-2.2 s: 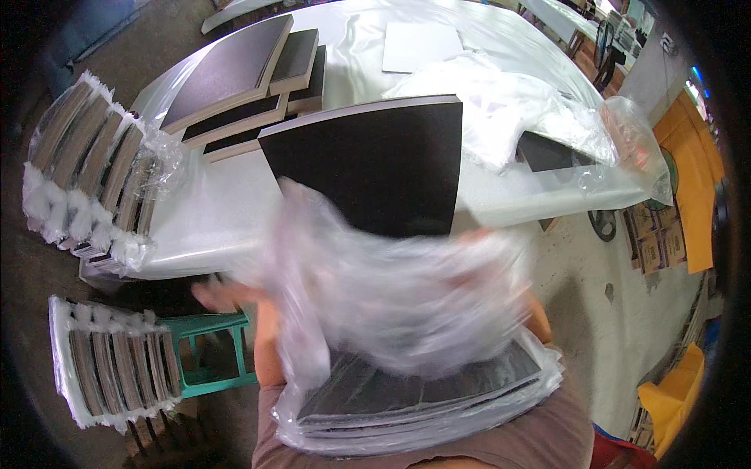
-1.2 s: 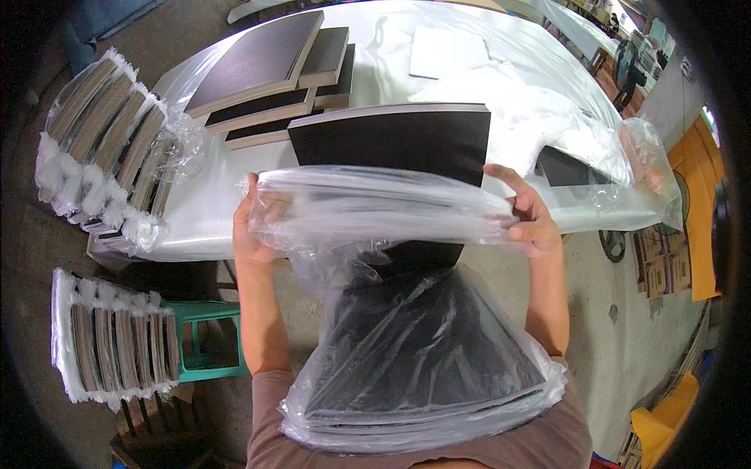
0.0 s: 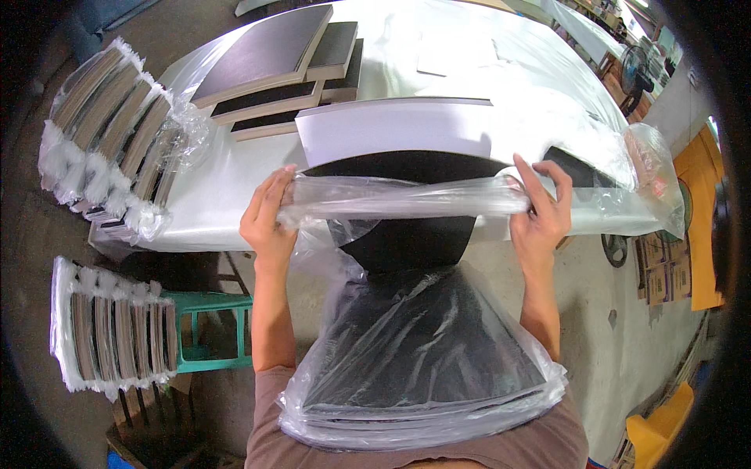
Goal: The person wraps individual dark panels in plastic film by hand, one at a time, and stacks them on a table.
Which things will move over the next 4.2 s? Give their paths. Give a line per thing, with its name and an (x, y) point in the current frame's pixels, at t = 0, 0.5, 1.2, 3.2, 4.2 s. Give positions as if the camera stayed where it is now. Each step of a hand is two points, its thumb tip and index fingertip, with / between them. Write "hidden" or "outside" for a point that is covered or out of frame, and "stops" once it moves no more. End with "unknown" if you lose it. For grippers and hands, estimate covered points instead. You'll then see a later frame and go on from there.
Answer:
black and white panel: (401, 205) (413, 215) (414, 358) (415, 350) (415, 350)
clear plastic bag: (401, 199) (413, 209) (416, 364) (418, 353) (418, 353)
clear plastic bag: (323, 252) (320, 272) (321, 273) (422, 246) (411, 225)
left hand: (287, 197)/(286, 172) (315, 236)/(324, 226) (334, 274)/(334, 270) (426, 241)/(414, 207) (409, 200)/(410, 193)
right hand: (529, 203)/(520, 161) (521, 218)/(508, 198) (472, 265)/(469, 256) (418, 196)/(434, 154) (425, 195)/(428, 196)

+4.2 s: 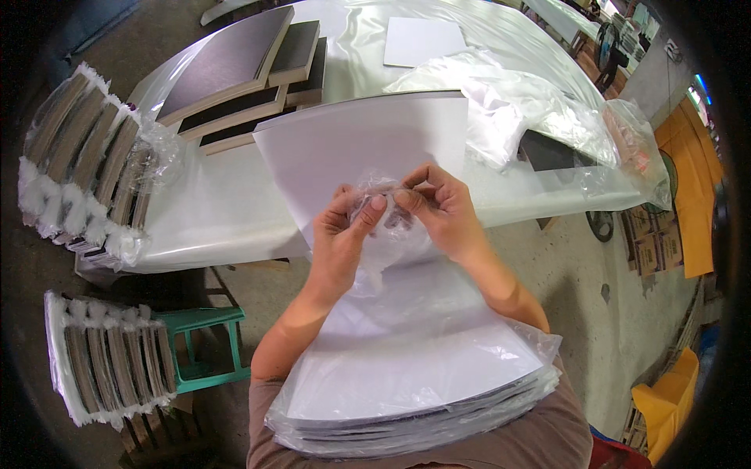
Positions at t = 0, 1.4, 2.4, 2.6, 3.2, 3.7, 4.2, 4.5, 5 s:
black and white panel: (361, 158) (361, 158) (361, 158) (364, 187) (358, 265) (384, 287) (395, 357) (397, 339) (397, 339)
clear plastic bag: (385, 229) (343, 270) (361, 189) (356, 156) (357, 242) (385, 284) (400, 363) (402, 343) (402, 343)
left hand: (381, 203)/(381, 195) (209, 215)/(232, 188) (265, 204)/(250, 179) (256, 173)/(252, 127) (250, 223)/(272, 208) (313, 272)/(325, 257) (323, 292)/(320, 281) (323, 276)/(319, 264) (313, 276)/(307, 264)
right hand: (396, 196)/(401, 197) (473, 353)/(408, 328) (463, 193)/(466, 142) (465, 131)/(464, 88) (529, 201)/(510, 167) (504, 258)/(494, 223) (435, 259)/(432, 247) (485, 223)/(478, 212) (492, 108)/(499, 82)

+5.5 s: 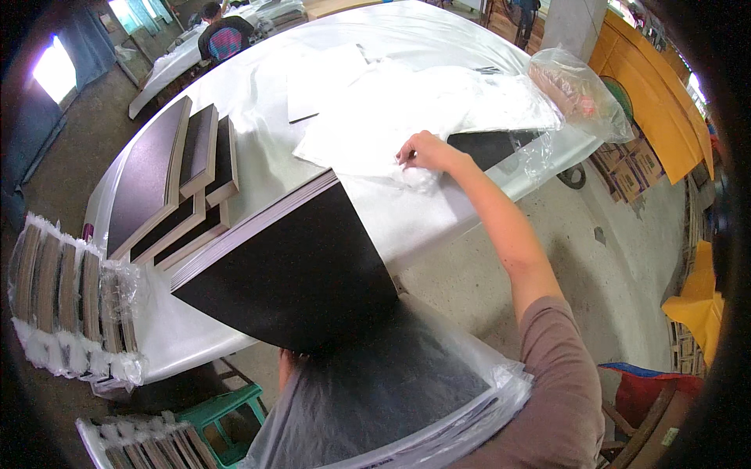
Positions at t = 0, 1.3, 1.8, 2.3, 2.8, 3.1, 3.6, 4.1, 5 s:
bunch of clear plastic bags: (405, 152) (413, 154) (421, 136) (319, 297) (303, 325) (300, 315) (324, 353) (321, 321) (318, 329)
left hand: (306, 355)/(289, 335) (289, 342)/(288, 335) (262, 342)/(265, 339) (319, 413)/(288, 360) (305, 319)/(277, 283) (252, 294)/(277, 273) (281, 318)/(317, 316) (297, 307)/(294, 318) (279, 332)/(284, 320)
right hand: (411, 169)/(401, 159) (462, 104)/(467, 95) (458, 43)/(455, 37) (336, 439)/(270, 460) (297, 285)/(261, 246) (295, 272)/(279, 231) (278, 318)/(284, 314) (297, 273)/(305, 262) (326, 259)/(319, 236)

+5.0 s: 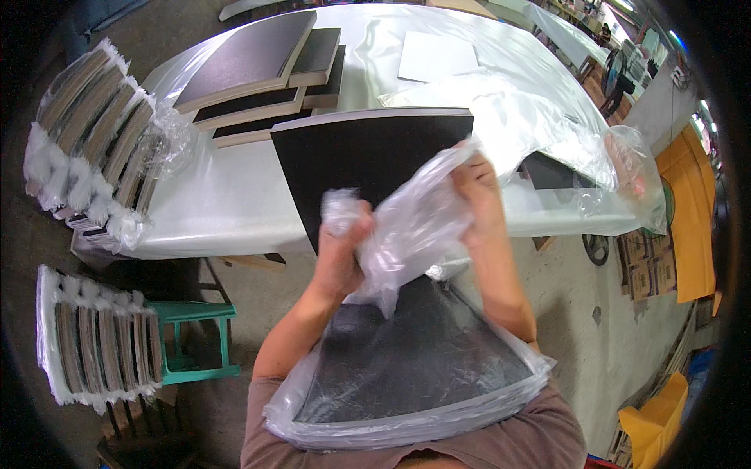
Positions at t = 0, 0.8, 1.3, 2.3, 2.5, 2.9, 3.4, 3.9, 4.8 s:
bunch of clear plastic bags: (405, 229) (394, 239) (320, 236) (359, 223) (358, 226) (355, 234) stops
left hand: (364, 219)/(367, 214) (381, 193)/(390, 191) (189, 247)/(168, 254) (425, 218)/(414, 204) (429, 224)/(413, 198) (419, 214)/(411, 205) (413, 212)/(407, 201) (401, 207)/(393, 193) (389, 197)/(389, 189)
right hand: (451, 168)/(447, 152) (403, 189)/(419, 151) (498, 188)/(499, 166) (448, 182)/(471, 152) (434, 195)/(449, 147) (429, 195)/(434, 180) (440, 178)/(434, 202) (419, 204)/(432, 189) (418, 197)/(434, 199)

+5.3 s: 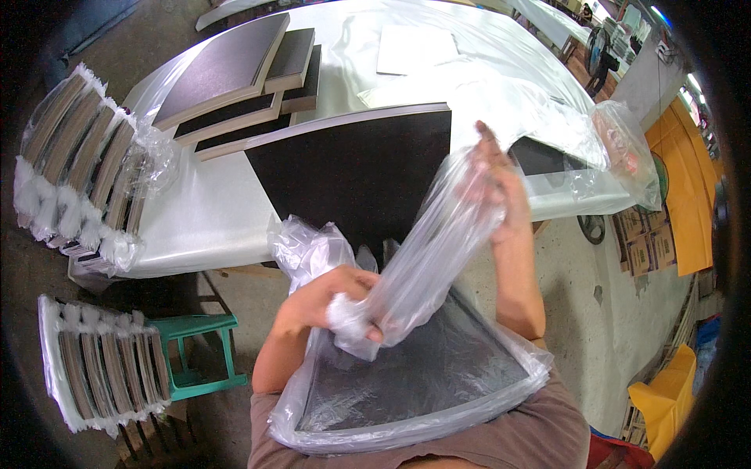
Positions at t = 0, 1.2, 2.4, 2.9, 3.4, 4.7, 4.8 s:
black and white panel: (358, 178) (358, 178) (289, 272) (392, 325) (404, 353) stops
bunch of clear plastic bags: (315, 256) (231, 293) (288, 294) (303, 272) (275, 320) (324, 247) (324, 247)
clear plastic bag: (434, 240) (328, 260) (313, 243) (397, 329) (408, 356) stops
left hand: (364, 348)/(385, 321) (295, 297)/(300, 255) (256, 252)/(262, 239) (316, 283)/(315, 278) (236, 285)/(229, 274) (370, 209)/(363, 210) (369, 211)/(361, 211)
right hand: (484, 153)/(472, 125) (454, 321)/(405, 267) (504, 204)/(510, 192) (456, 257)/(449, 251) (458, 262)/(455, 246) (396, 195)/(405, 156) (400, 194)/(408, 156)

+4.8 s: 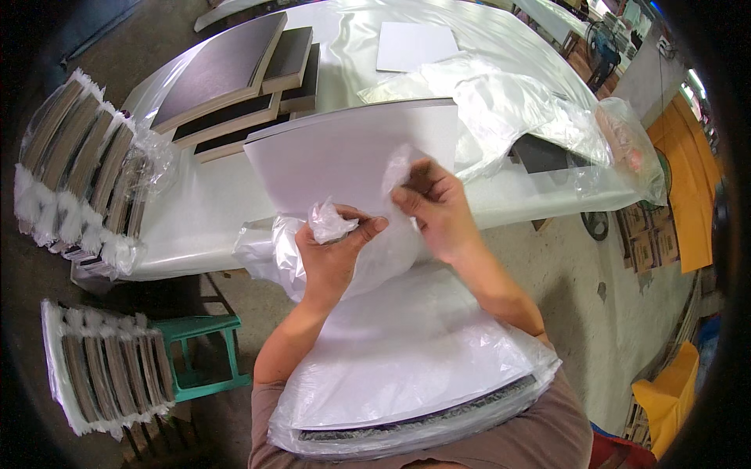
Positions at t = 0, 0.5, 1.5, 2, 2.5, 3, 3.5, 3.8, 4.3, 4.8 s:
black and white panel: (356, 164) (356, 164) (356, 164) (356, 164) (356, 164) (356, 164) (356, 164) (356, 164) (358, 199) (368, 267)
bunch of clear plastic bags: (323, 252) (334, 244) (340, 246) (338, 247) (315, 222) (237, 231) (322, 298) (293, 276) (290, 266) (284, 307)
clear plastic bag: hidden hidden (392, 193) (381, 216) (365, 216) (349, 262) (459, 255) (356, 226) (362, 185) (377, 265)
left hand: (368, 214)/(359, 215) (362, 207)/(352, 206) (380, 208)/(374, 196) (367, 195)/(358, 189) (336, 196)/(342, 198) (245, 256)/(263, 216) (298, 266)/(307, 236) (233, 225)/(243, 210) (255, 212)/(249, 173) (294, 270)/(300, 257)
right hand: (398, 196)/(405, 157) (446, 163)/(457, 125) (404, 184)/(418, 178) (396, 181)/(400, 178) (406, 235)/(385, 217) (479, 282)/(429, 251) (466, 268)/(432, 212) (467, 238)/(444, 179) (479, 168)/(469, 122) (490, 234)/(474, 206)

